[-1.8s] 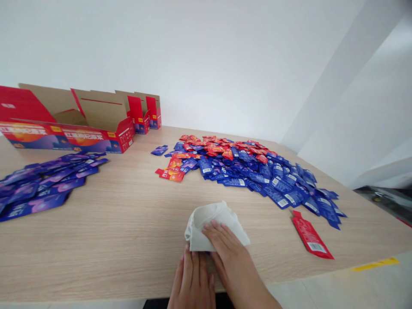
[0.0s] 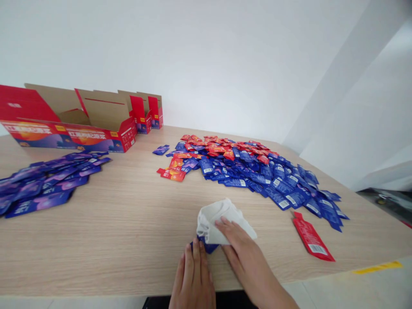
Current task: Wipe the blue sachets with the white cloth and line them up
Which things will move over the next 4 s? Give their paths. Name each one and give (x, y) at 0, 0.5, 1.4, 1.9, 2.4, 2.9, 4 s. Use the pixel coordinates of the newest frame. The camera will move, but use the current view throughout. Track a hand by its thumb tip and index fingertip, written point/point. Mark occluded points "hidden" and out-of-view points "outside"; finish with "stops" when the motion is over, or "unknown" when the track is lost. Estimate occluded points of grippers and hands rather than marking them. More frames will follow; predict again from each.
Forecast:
white cloth: (222, 219) (224, 218) (219, 222) (215, 223) (213, 228) (220, 221) (213, 232)
blue sachet: (207, 243) (207, 243) (208, 249) (207, 248) (206, 248) (206, 247) (215, 213)
right hand: (224, 242)/(212, 225) (227, 243)/(214, 225) (215, 244)/(202, 230) (213, 247)/(199, 231) (219, 252)/(203, 234) (222, 241)/(209, 225) (216, 242)/(201, 228)

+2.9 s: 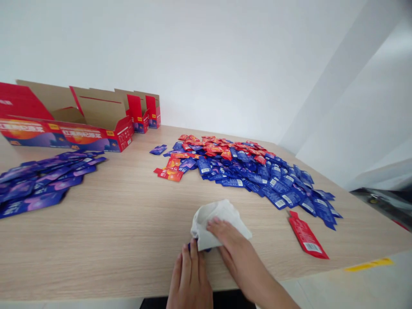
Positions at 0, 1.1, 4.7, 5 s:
white cloth: (218, 221) (210, 232) (224, 226) (230, 222)
blue sachet: (203, 248) (212, 214) (200, 229) (203, 229)
left hand: (203, 274)/(200, 250) (201, 272)/(200, 253) (194, 272)/(200, 252) (198, 259)/(205, 234)
right hand: (220, 242)/(207, 226) (213, 242)/(199, 228) (222, 244)/(202, 232) (227, 237)/(212, 225)

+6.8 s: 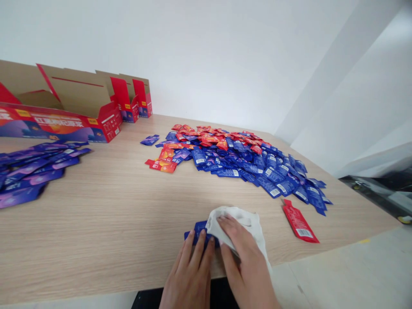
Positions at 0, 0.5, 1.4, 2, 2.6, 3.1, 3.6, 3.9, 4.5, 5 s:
white cloth: (239, 225) (257, 223) (256, 227) (258, 225) (275, 230) (257, 223) (246, 212) (225, 219) (247, 208) (225, 222)
blue sachet: (204, 233) (211, 236) (208, 235) (208, 235) (210, 237) (209, 233) (209, 229) (201, 240) (210, 231) (196, 232)
left hand: (196, 270)/(213, 243) (198, 271)/(207, 242) (197, 264)/(198, 240) (194, 270)/(198, 242) (200, 251)/(199, 228) (188, 227)/(192, 217) (197, 267)/(201, 238) (200, 269)/(207, 241) (202, 267)/(206, 241) (203, 263)/(206, 244)
right hand: (224, 243)/(214, 222) (237, 231)/(231, 213) (235, 238)/(228, 219) (236, 238)/(230, 219) (268, 235)/(263, 220) (258, 232)/(255, 217) (230, 220)/(221, 208) (219, 234)/(206, 221) (235, 220)/(225, 207) (224, 236)/(210, 224)

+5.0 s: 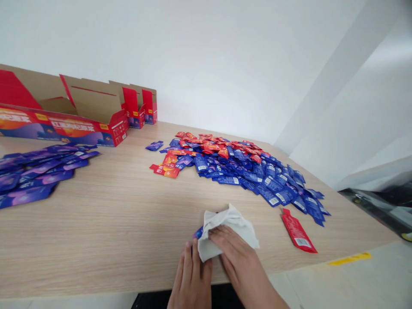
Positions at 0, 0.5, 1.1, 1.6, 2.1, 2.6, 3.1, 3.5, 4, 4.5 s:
white cloth: (227, 227) (248, 213) (252, 218) (252, 217) (250, 218) (245, 222) (245, 222) (245, 222) (244, 218) (247, 214)
blue sachet: (200, 233) (212, 233) (109, 195) (70, 185) (76, 173) stops
blue sachet: (227, 180) (227, 180) (227, 180) (227, 180) (227, 180) (227, 180) (222, 180) (201, 216) (200, 221) (209, 219)
left hand: (204, 268)/(207, 248) (200, 269)/(207, 246) (108, 218)/(107, 207) (98, 196)/(97, 191) (98, 186)/(98, 187) (163, 202)/(162, 191) (168, 209)/(174, 203) (196, 208)/(194, 206) (177, 226)/(179, 210) (196, 240)/(204, 222)
right hand: (225, 241)/(212, 228) (236, 228)/(224, 217) (242, 230)/(234, 220) (243, 230)/(234, 220) (241, 229)/(232, 221) (237, 187)/(233, 184) (230, 186)/(226, 185) (207, 209)/(206, 218) (240, 224)/(238, 206) (252, 213)/(246, 208)

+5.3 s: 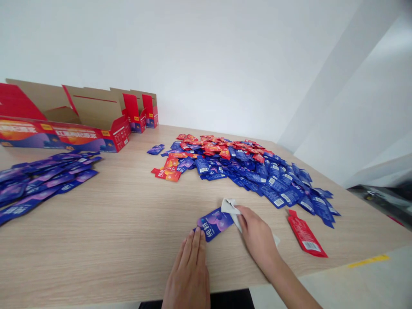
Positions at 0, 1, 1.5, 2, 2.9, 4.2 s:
white cloth: (234, 214) (229, 217) (223, 224) (219, 225) (227, 214) (208, 240)
blue sachet: (214, 223) (209, 233) (219, 210) (217, 208) (212, 225) (225, 233)
left hand: (197, 268)/(206, 238) (200, 266)/(205, 240) (201, 266)/(206, 242) (205, 265)/(206, 242) (208, 264)/(202, 239) (203, 278)/(214, 251)
right hand: (241, 215)/(232, 208) (226, 228)/(212, 216) (222, 235)/(205, 223) (220, 239)/(201, 225) (233, 221)/(223, 210) (213, 250)/(202, 230)

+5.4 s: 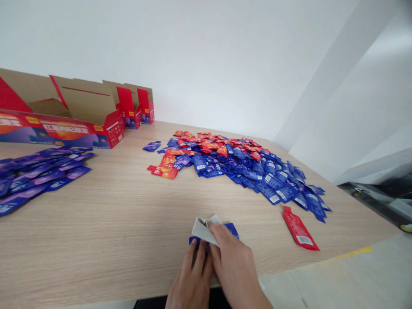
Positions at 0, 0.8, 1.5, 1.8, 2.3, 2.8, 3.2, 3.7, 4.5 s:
white cloth: (206, 229) (245, 228) (203, 233) (247, 229) (244, 228) (245, 226) (244, 223) (246, 223) (237, 220)
blue sachet: (227, 232) (220, 235) (223, 227) (217, 232) (217, 232) (217, 231) stops
left hand: (198, 273)/(213, 247) (203, 273)/(211, 246) (208, 274)/(207, 247) (202, 272)/(207, 244) stops
right hand: (214, 240)/(204, 230) (244, 217)/(241, 215) (214, 239)/(207, 229) (244, 215)/(242, 212) (239, 210)/(238, 204) (240, 206)/(238, 201) (239, 205)/(238, 200) (241, 203)/(241, 198) (233, 206)/(233, 199)

